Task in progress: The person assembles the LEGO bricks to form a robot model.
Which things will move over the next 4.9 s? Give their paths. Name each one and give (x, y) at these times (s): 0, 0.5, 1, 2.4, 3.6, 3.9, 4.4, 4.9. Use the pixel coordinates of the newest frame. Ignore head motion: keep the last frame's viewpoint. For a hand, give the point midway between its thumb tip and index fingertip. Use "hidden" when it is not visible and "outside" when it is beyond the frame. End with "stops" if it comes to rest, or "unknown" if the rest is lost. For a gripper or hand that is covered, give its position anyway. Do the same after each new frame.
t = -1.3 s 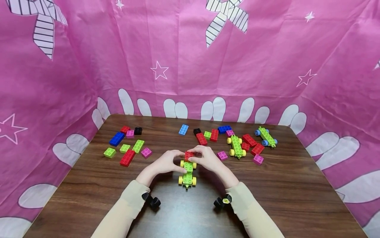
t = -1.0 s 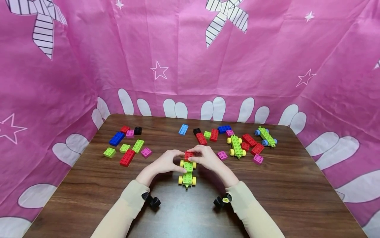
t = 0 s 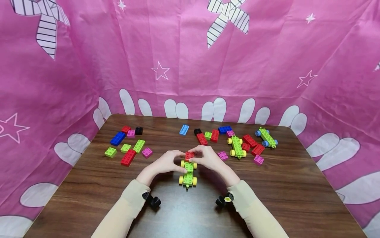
small red square brick: (189, 156) (190, 156) (190, 156) (183, 153) (170, 139) stops
green car base with yellow wheels: (188, 173) (188, 172) (188, 172) (182, 168) (169, 154) stops
left hand: (190, 164) (190, 164) (189, 163) (183, 158) (169, 143) stops
right hand: (192, 157) (192, 156) (194, 157) (189, 155) (175, 141) (175, 140) (176, 140) (188, 139)

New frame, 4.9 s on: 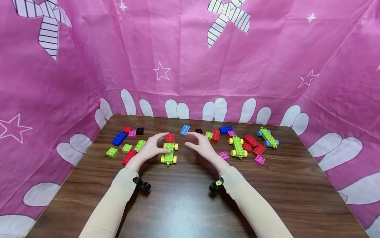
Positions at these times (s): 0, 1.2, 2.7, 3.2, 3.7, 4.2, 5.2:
green car base with yellow wheels: (238, 147) (238, 147) (238, 146) (239, 145) (235, 142) (221, 146) (203, 164)
right hand: (189, 139) (237, 141) (241, 145) (242, 145) (238, 142) (224, 146) (205, 165)

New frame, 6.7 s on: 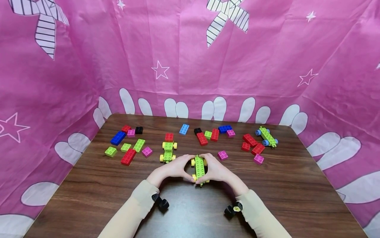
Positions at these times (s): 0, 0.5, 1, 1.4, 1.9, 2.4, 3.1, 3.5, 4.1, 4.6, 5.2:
small pink square brick: (223, 155) (223, 155) (223, 155) (223, 155) (223, 155) (223, 155) (223, 155) (223, 155) (223, 155) (216, 154) (207, 157)

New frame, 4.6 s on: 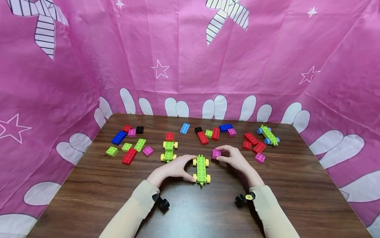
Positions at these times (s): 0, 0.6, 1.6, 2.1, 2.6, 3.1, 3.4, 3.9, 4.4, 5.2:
small pink square brick: (217, 153) (207, 156) (203, 161) stops
right hand: (220, 154) (210, 158) (205, 163) stops

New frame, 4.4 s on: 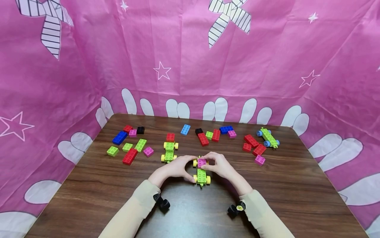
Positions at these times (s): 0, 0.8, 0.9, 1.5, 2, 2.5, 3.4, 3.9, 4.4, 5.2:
right hand: (204, 164) (204, 164) (204, 164) (206, 163) (207, 168) (206, 171) stops

